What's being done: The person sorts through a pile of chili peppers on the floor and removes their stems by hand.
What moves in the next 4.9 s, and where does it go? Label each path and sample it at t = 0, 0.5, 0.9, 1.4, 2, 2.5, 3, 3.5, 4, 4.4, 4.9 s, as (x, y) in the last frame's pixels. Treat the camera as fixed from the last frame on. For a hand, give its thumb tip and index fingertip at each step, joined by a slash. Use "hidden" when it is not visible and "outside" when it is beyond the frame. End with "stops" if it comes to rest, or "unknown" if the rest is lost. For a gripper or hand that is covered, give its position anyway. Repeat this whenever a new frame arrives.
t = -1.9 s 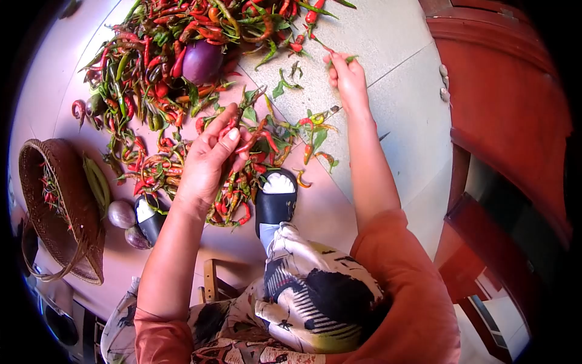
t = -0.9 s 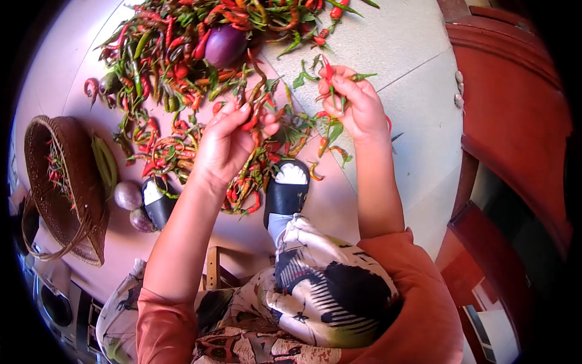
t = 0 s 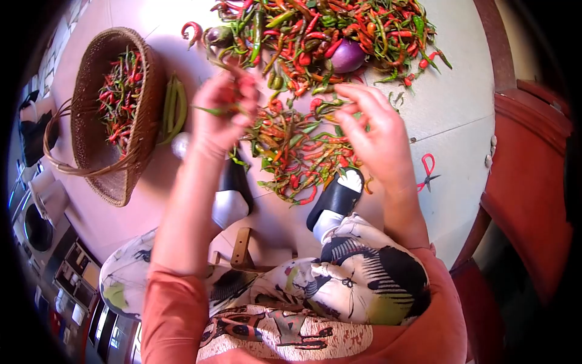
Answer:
thin green chili: hidden hidden hidden (224, 91) (220, 129) (196, 127) (194, 127) (183, 114) (185, 105) (167, 115) (164, 115)
slender green chili: hidden hidden hidden hidden hidden hidden (219, 101) (193, 109) (193, 102) (180, 148) (180, 141)
large green-brown chili: hidden hidden hidden (188, 100) (188, 100) (188, 100) (188, 100) (188, 100) (191, 91) (174, 108) (172, 108)
curved green chili: hidden hidden hidden (189, 97) (189, 97) (189, 97) (189, 97) (213, 98) (223, 94) (232, 96) (228, 102)
left hand: (223, 75)/(245, 81) (59, 81)/(63, 68) (218, 105)/(219, 106) (204, 121)/(212, 121) (221, 135)/(224, 130) (208, 128)/(210, 132) (199, 123)/(215, 117) (196, 110)/(194, 115) (196, 103)/(194, 99) (175, 111)/(194, 103) (171, 108)/(193, 96)
right hand: (341, 115)/(341, 91) (370, 162)/(368, 133) (297, 120)/(294, 109) (230, 95)/(232, 89) (249, 95)/(249, 85) (223, 78)/(220, 71) (224, 105)/(225, 94) (231, 104)/(231, 97) (237, 108)/(237, 96) (244, 112)/(240, 103) (244, 108)/(238, 103)

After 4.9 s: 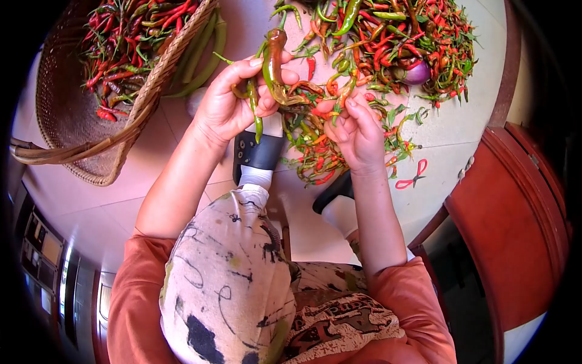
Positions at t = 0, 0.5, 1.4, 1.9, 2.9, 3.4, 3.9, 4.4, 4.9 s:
thin green chili: (234, 66) (237, 74) (237, 77) hidden hidden hidden hidden hidden hidden
slender green chili: (256, 114) (258, 121) (265, 136) (191, 65) hidden hidden hidden hidden hidden
large green-brown chili: (273, 66) (276, 75) (270, 84) (138, 55) hidden hidden hidden hidden hidden
curved green chili: (346, 89) (343, 94) (338, 98) (328, 108) hidden hidden hidden hidden hidden
small olive-brown chili: (279, 46) (279, 46) (279, 46) (279, 46) (279, 46) (252, 47) (245, 61) stops
left hand: (255, 60)/(290, 56) (264, 78)/(286, 69) (256, 72)/(288, 56) (123, 49)/outside (302, 119)/(298, 113) (261, 47)/(270, 47) (260, 68)/(260, 65) (268, 97)/(269, 87) (260, 69)/(254, 72)
right hand: (352, 99)/(339, 88) (350, 101)/(336, 94) (325, 121)/(326, 103) (322, 122)/(330, 101) (288, 52)/(291, 42) (273, 57)/(274, 47) (298, 70)/(299, 61) (308, 113)/(307, 103) (308, 106)/(304, 106)

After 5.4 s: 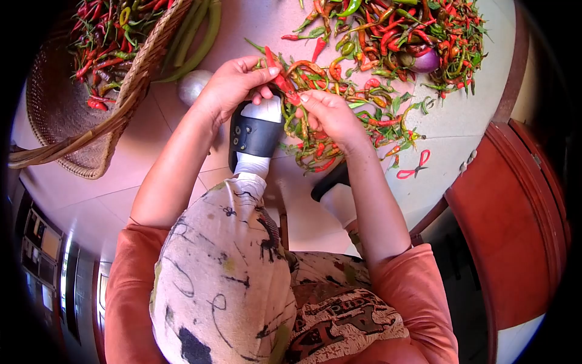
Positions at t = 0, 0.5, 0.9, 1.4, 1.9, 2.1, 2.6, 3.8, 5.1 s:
small olive-brown chili: (258, 66) (272, 59) (282, 55) (269, 34) (280, 18) (289, 43) (279, 58) hidden hidden
wrinkled red chili: (282, 82) (296, 114) stops
short red chili: (319, 48) (321, 45) (323, 66) hidden hidden hidden hidden hidden hidden
long curved red chili: hidden hidden hidden hidden (329, 30) (341, 59) (286, 29) (262, 39) (239, 38)
left hand: (277, 71)/(280, 74) (297, 107)/(296, 105) (299, 60)/(306, 61) (284, 42)/(283, 40) (290, 27)/(288, 26) (300, 54)/(302, 50) (290, 42)/(303, 34) (265, 35)/(267, 39) (243, 36)/(253, 39)
right hand: (302, 98)/(294, 105) (314, 51)/(330, 51) (329, 66)/(312, 59) (346, 32)/(349, 25) (334, 55)/(335, 49) (354, 80)/(351, 69) (349, 43)/(351, 35) (323, 28)/(333, 20) (334, 39)/(344, 33)

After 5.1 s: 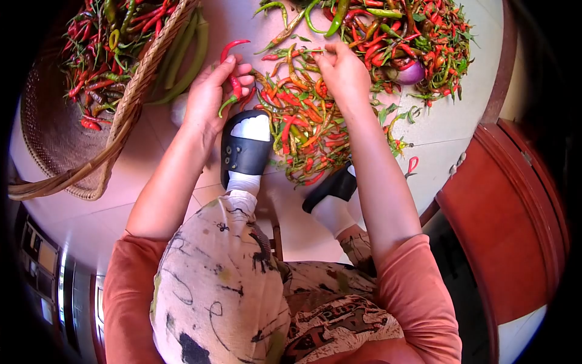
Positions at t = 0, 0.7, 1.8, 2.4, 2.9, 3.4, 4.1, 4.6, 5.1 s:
long curved red chili: (226, 60) (228, 63) (221, 53) (253, 52) hidden hidden hidden hidden hidden
stubby olive-green chili: hidden hidden (334, 67) (334, 67) (334, 67) (334, 67) (321, 56) (309, 47) (314, 77)
small curled orange chili: hidden hidden hidden hidden (323, 90) (323, 90) (340, 78) (351, 90) (352, 94)
left hand: (230, 58)/(240, 60) (233, 61)/(242, 62) (227, 52)/(234, 52) (263, 55)/(270, 51) unknown
right hand: (319, 57)/(329, 50) (325, 69)/(328, 60) (274, 68)/(277, 60) (275, 74)/(278, 66) (335, 98)/(335, 93) (365, 94)/(368, 85) (344, 88)/(350, 80) (356, 92)/(357, 82) (357, 97)/(352, 86)

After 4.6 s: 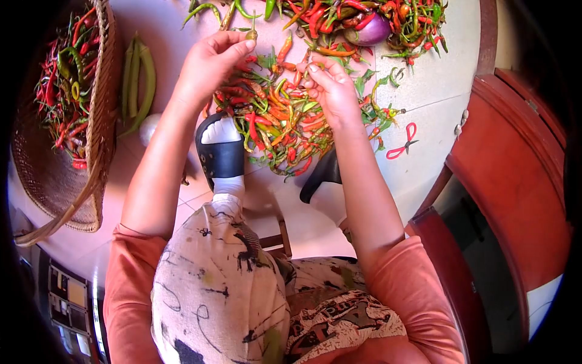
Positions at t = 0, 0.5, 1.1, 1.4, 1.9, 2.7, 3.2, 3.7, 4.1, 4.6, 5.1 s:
stubby olive-green chili: (251, 36) (261, 64) (261, 54) hidden hidden hidden hidden hidden hidden hidden hidden
small curled orange chili: (307, 66) (298, 70) (298, 65) (290, 67) hidden hidden hidden hidden hidden hidden hidden
small orange-red chili: (285, 49) (285, 49) (285, 49) (285, 49) (284, 53) (268, 76) (266, 78) hidden hidden hidden hidden
long orange chili: (335, 52) (335, 52) (335, 52) (335, 52) (335, 52) (335, 52) (334, 51) (329, 59) (334, 76) (276, 102) (274, 99)
left hand: (247, 44)/(243, 45) (253, 51)/(277, 51) (252, 58)/(264, 47) (253, 70)/(255, 51) (239, 57)/(245, 55) (269, 66)/(271, 72) (257, 61)/(270, 63) (279, 93)/(274, 64) (305, 91)/(301, 85) (278, 76)/(284, 86) (276, 74)/(282, 82)
right hand: (312, 66)/(313, 56) (305, 71)/(298, 61) (309, 63)/(307, 56) (298, 65)/(292, 58) (284, 49)/(298, 45) (274, 71)/(278, 67) (347, 59)/(348, 52) (333, 69)/(339, 58) (334, 79)/(340, 72) (329, 84)/(333, 77) (370, 82)/(375, 71)

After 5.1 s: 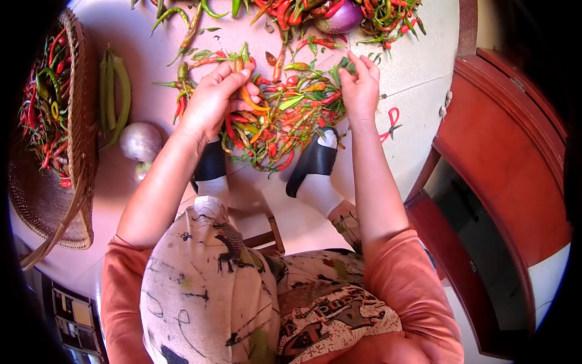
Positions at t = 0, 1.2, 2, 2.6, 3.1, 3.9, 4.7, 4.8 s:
long orange chili: (247, 96) (223, 95) (227, 73) (235, 81) (195, 77) hidden (170, 77) (180, 92)
thin red chili: (325, 43) (306, 44) (301, 45) (276, 80) hidden hidden hidden hidden
small bright red chili: hidden hidden hidden hidden hidden hidden (233, 72) (229, 92)
left hand: (246, 71)/(253, 78) (240, 79)/(243, 80) (243, 71)/(250, 71) (259, 85)/(263, 85) (221, 76)/(226, 78) (214, 97)/(218, 87) (196, 70)/(198, 68) (208, 89)/(216, 85)
right hand: (345, 69)/(350, 58) (321, 52)/(329, 42) (304, 50)/(308, 48) (272, 92)/(283, 74) (254, 68)/(258, 56) (273, 87)/(274, 81) (239, 82)/(245, 77) (236, 100)/(242, 95)

